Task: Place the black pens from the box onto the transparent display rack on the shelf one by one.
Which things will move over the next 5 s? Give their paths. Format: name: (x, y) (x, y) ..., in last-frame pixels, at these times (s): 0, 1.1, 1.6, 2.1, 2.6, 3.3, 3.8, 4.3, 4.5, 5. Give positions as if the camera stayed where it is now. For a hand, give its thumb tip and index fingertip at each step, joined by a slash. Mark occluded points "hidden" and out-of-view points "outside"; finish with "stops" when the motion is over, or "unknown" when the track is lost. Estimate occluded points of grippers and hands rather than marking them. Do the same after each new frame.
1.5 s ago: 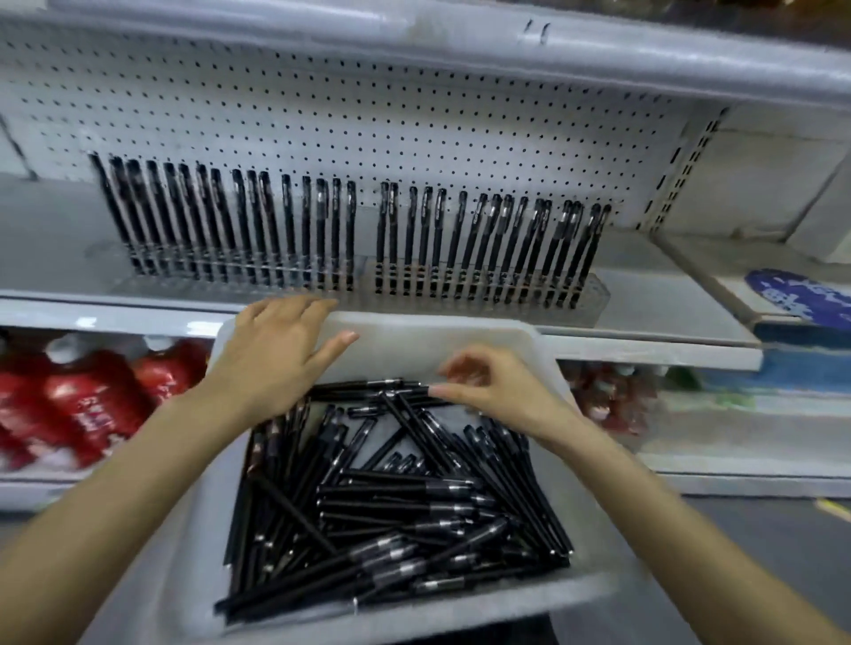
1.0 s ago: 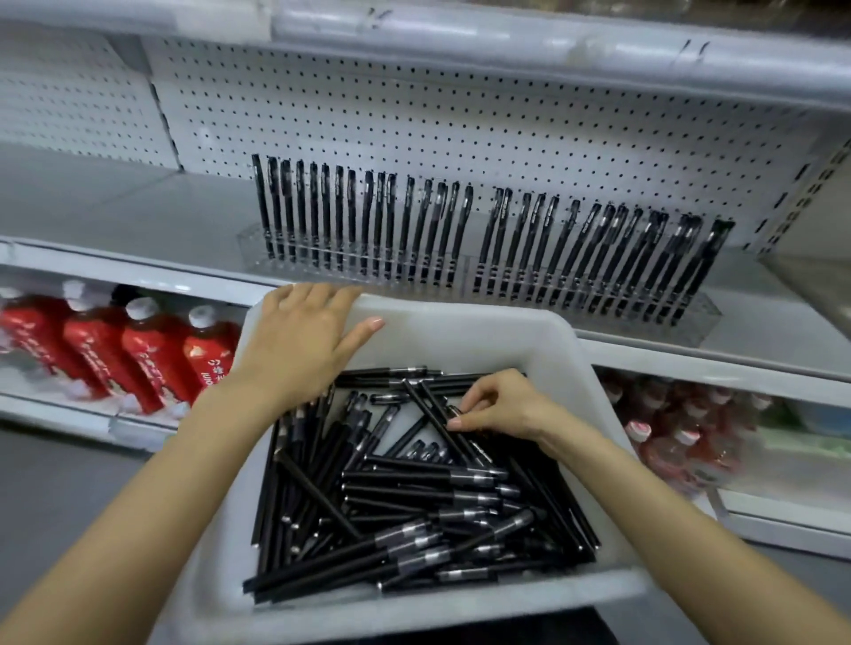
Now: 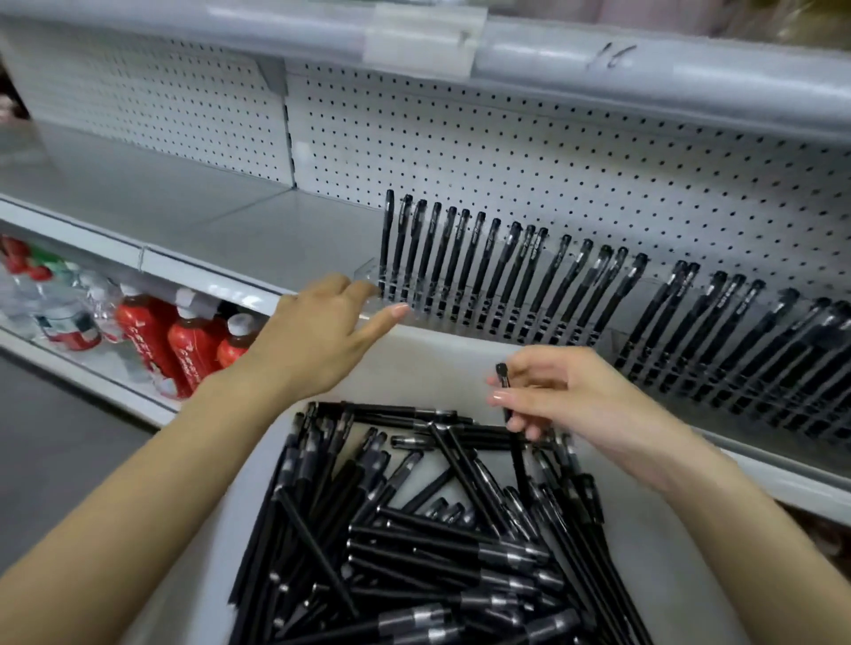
white plastic box: (432, 512) (406, 401) (419, 483) stops
black pen: (513, 432) (384, 221) (381, 246) stops
black pen: hidden hidden hidden hidden (458, 487) (461, 395) (396, 310) (395, 214) (418, 205) (396, 215)
left hand: (406, 305)/(379, 285) (375, 294)/(348, 279) (373, 293)/(344, 287) (368, 293)/(340, 316) (365, 303)/(330, 326) (408, 309)/(386, 352) (319, 265)/(335, 316) (317, 253)/(348, 311) (340, 277)/(345, 309) (360, 295)/(343, 347)
right hand: (493, 399)/(487, 389) (378, 180)/(388, 161) (373, 205)/(380, 184) (432, 401)/(436, 403) (424, 469)/(447, 460) (397, 365)/(400, 363) (437, 336)/(430, 326) (448, 188)/(431, 171) (434, 164)/(439, 139) (397, 171)/(414, 153)

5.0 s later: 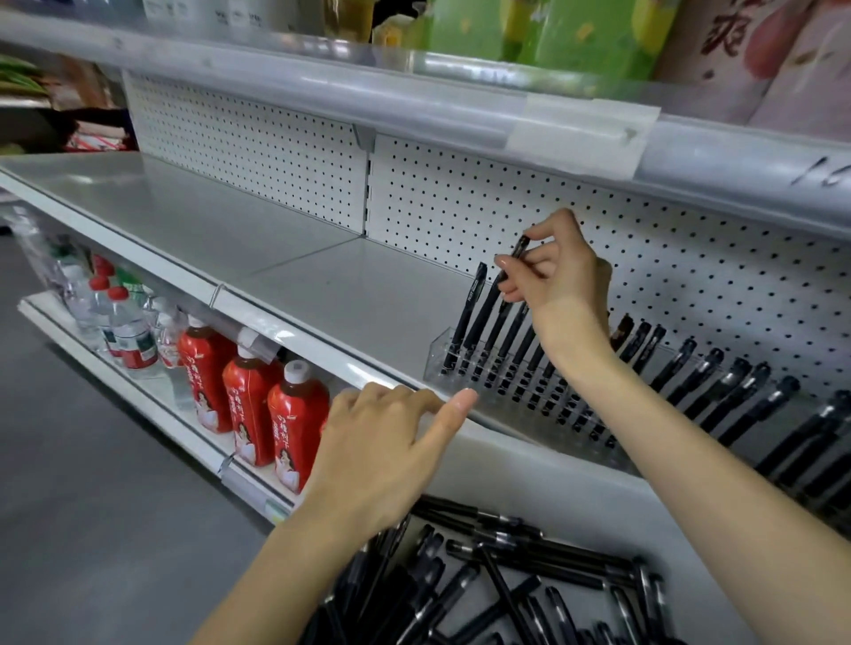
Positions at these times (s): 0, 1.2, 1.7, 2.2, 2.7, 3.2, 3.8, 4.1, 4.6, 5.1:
black pen: (493, 295) (481, 324) stops
black pen: hidden (516, 633) (538, 585) (516, 423) (535, 342) (528, 299) (504, 319) (497, 326) stops
left hand: (466, 400)/(431, 449) (463, 394)/(448, 399) (459, 382)/(469, 401) (466, 377)/(457, 422) (452, 367)/(452, 432) (494, 448)/(465, 413) (505, 457)/(473, 411) (505, 454)/(476, 411) (513, 460)/(481, 413) (509, 458)/(470, 414)
right hand: (503, 251)/(526, 236) (520, 598)/(544, 602) (512, 581)/(537, 594) (484, 416)/(490, 428) (594, 321)/(562, 302) (546, 248)/(571, 231) (515, 274)/(532, 265) (501, 281)/(519, 267) (498, 280)/(518, 277) (527, 316)/(547, 303)

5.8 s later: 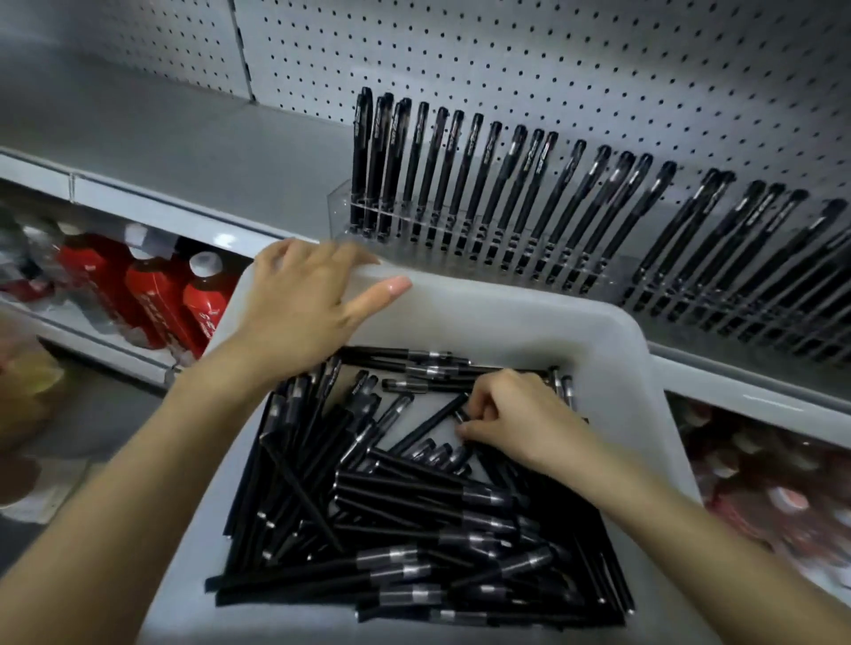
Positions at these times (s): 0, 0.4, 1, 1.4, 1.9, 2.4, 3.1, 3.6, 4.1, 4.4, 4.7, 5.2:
black pen: (492, 465) (475, 393) (431, 120) (416, 141) (410, 166) (411, 175) stops
black pen: hidden hidden (497, 441) (497, 441) (497, 441) (497, 441) (512, 463) (512, 461) (499, 406) (478, 265) (480, 117) (441, 144)
left hand: (408, 279)/(379, 258) (403, 270)/(384, 258) (339, 228)/(335, 283) (358, 238)/(347, 262) (376, 252)/(355, 263) (371, 258)/(348, 261) (368, 261)/(336, 258) (369, 264)/(334, 257) (369, 265)/(336, 255) (370, 262)/(340, 257) (370, 260)/(343, 262) (370, 260)/(345, 268)
right hand: (448, 427)/(470, 421) (452, 339)/(454, 317) (430, 49)/(463, 27) (407, 81)/(440, 52) (390, 127)/(420, 82) (422, 98)/(450, 81) (473, 415)/(501, 411) (483, 412)/(508, 420) (472, 355)/(471, 358) (506, 217)/(492, 191) (497, 57)/outside (445, 91)/(468, 58)

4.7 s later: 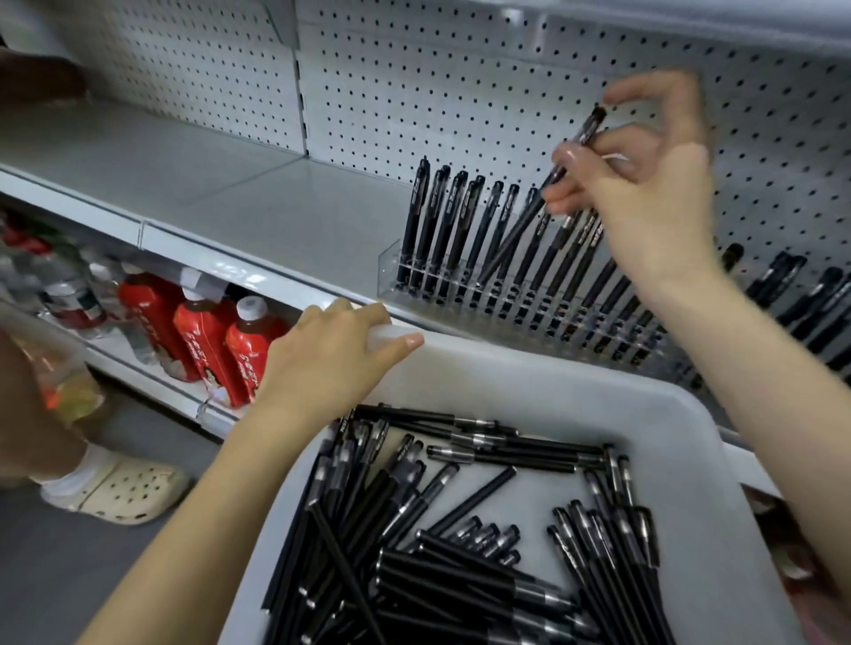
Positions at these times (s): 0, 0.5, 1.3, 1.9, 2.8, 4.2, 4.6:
black pen: (541, 197) (496, 215) (481, 242) stops
black pen: hidden hidden (521, 440) (525, 450) (475, 400) (508, 213) (497, 239)
left hand: (422, 327)/(392, 323) (421, 326)/(393, 329) (421, 326)/(393, 328) (427, 330)/(393, 314) (429, 306)/(420, 305) (484, 301)/(457, 285) (486, 301)/(453, 293)
right hand: (565, 147)/(610, 95) (506, 171)/(530, 142) (477, 201)/(500, 170) (499, 461)/(496, 441) (515, 376)/(514, 363) (520, 153)/(541, 130) (498, 189)/(511, 174)

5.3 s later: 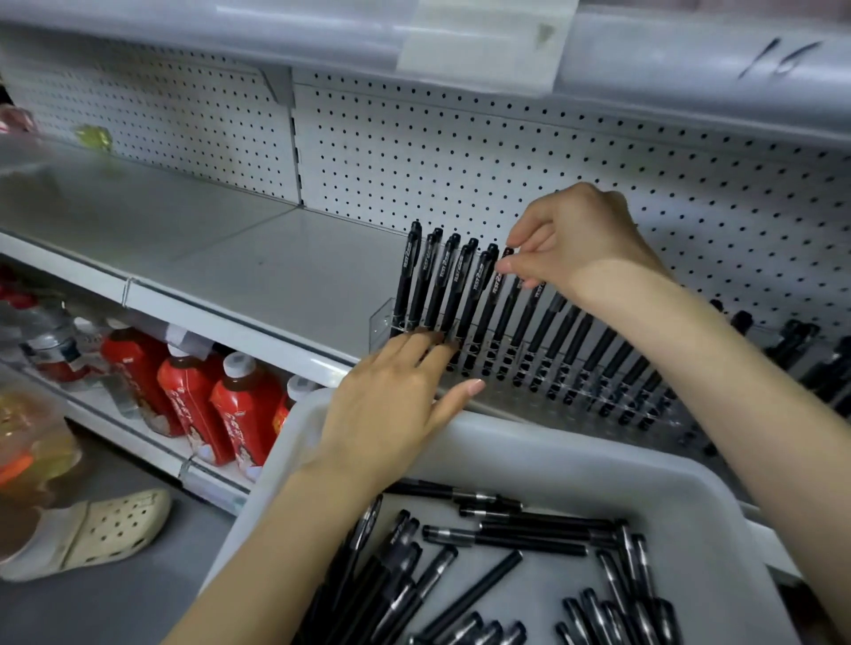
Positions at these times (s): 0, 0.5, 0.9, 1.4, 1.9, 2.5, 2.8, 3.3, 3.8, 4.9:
black pen: (505, 541) (505, 541) (477, 552) (500, 540) (507, 443) (543, 270) (521, 295) (507, 309) stops
black pen: hidden hidden hidden hidden (534, 532) (534, 532) (534, 532) (534, 532) (534, 532) (537, 551)
left hand: (478, 369)/(447, 355) (465, 415)/(439, 400) (435, 427)/(413, 419) (449, 416)/(434, 408) (447, 377)/(435, 359) (477, 378)/(450, 354) (474, 377)/(447, 352) (476, 375)/(449, 351) (482, 375)/(450, 350) (441, 422)/(428, 417)
right hand: (493, 265)/(508, 247) (488, 515)/(487, 510) (431, 545)/(425, 528) (459, 545)/(457, 531) (518, 395)/(500, 338) (556, 234)/(581, 194) (528, 260)/(542, 233) (511, 268)/(522, 244) (535, 286)/(544, 251) (508, 558)/(518, 544)

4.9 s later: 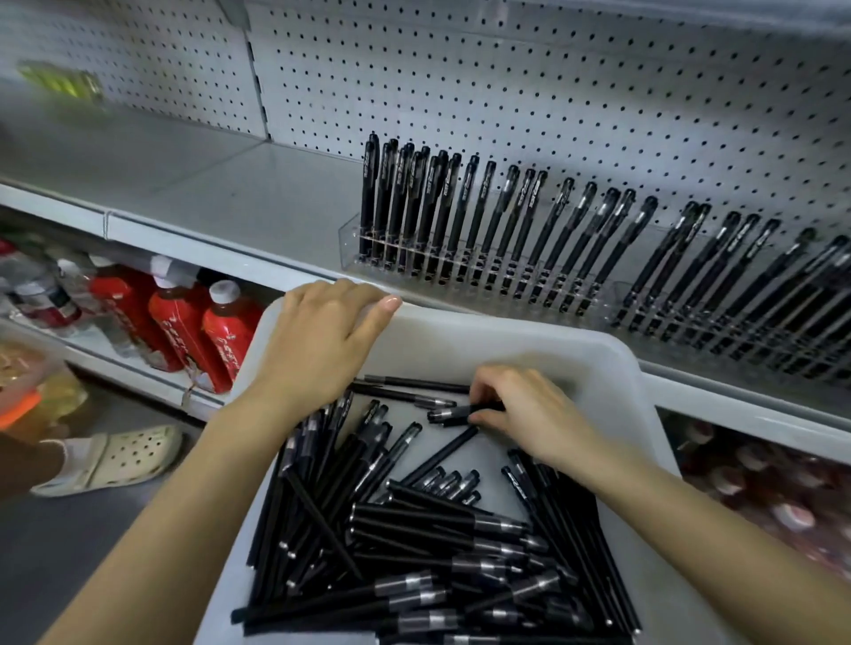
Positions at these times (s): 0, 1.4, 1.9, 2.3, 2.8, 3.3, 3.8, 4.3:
black pen: (489, 414) (493, 182) (477, 216) (477, 223) stops
black pen: (490, 385) (490, 385) (490, 385) (490, 385) (485, 411) (484, 436) (484, 445) (478, 348)
left hand: (396, 292)/(391, 304) (417, 264)/(402, 255) (419, 264)/(400, 257) (418, 260)/(402, 245) (408, 272)/(386, 250) (415, 274)/(392, 248) (421, 271)/(395, 248) (393, 214)/(394, 210)
right hand: (463, 415)/(471, 404) (489, 156)/(524, 101) (466, 208)/(493, 160) (476, 187)/(493, 155) (478, 419)/(474, 411) (473, 413)/(482, 411) (493, 448)/(492, 431) (504, 355)/(491, 351)

